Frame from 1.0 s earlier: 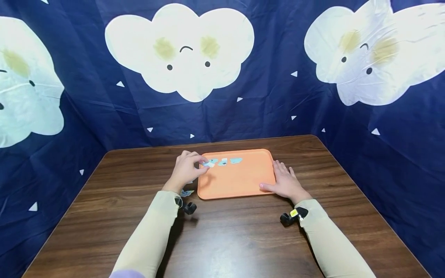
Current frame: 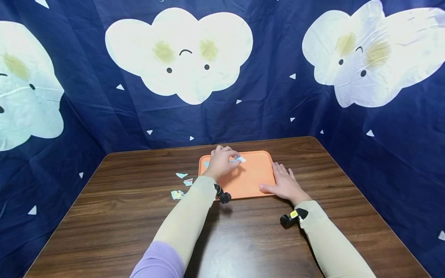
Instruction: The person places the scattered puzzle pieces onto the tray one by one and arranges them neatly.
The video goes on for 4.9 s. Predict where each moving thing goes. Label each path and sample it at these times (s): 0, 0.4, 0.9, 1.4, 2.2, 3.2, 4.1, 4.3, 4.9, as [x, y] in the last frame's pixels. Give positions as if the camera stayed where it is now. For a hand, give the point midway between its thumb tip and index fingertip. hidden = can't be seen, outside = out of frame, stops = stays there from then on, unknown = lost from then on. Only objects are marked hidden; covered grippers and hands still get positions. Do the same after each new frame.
slim blue puzzle piece with white tip: [241, 160] [247, 159] [250, 163] stops
left hand: [235, 160] [241, 160] [244, 163] [245, 165] [244, 162] [206, 163] [182, 176] [182, 180] [183, 185]

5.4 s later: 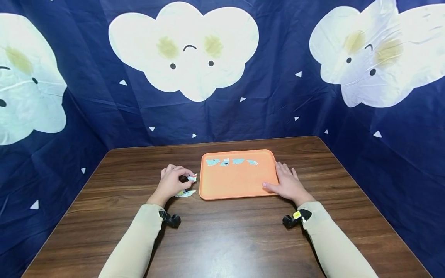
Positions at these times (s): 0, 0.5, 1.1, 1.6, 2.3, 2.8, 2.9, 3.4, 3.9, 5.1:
small squarish blue puzzle piece: [193, 178] [197, 176] [207, 176] [212, 175] stops
left hand: [186, 181] [192, 178] [203, 177] [207, 176] [207, 175] [200, 171] [196, 171] [180, 171] [176, 173] [184, 174]

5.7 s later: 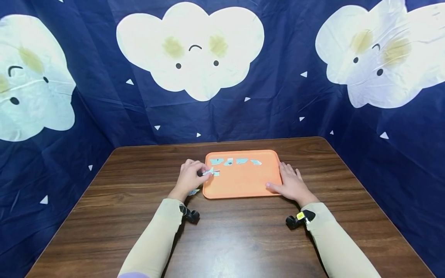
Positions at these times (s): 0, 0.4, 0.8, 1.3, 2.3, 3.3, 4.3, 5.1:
triangular light blue puzzle piece: [209, 171] [217, 172] [225, 170] [226, 173] stops
left hand: [203, 174] [212, 173] [220, 172] [222, 176] [206, 169] [180, 184] [178, 192] [178, 189]

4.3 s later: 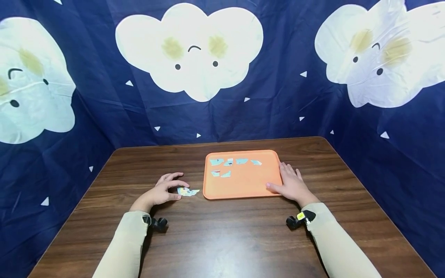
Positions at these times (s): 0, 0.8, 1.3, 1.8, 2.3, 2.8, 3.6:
large blue and yellow puzzle piece: [187, 192] [187, 191] [185, 187] [196, 179] [213, 174] [230, 171] [246, 175]
left hand: [178, 193] [178, 190] [177, 187] [187, 179] [204, 175] [221, 171] [236, 176]

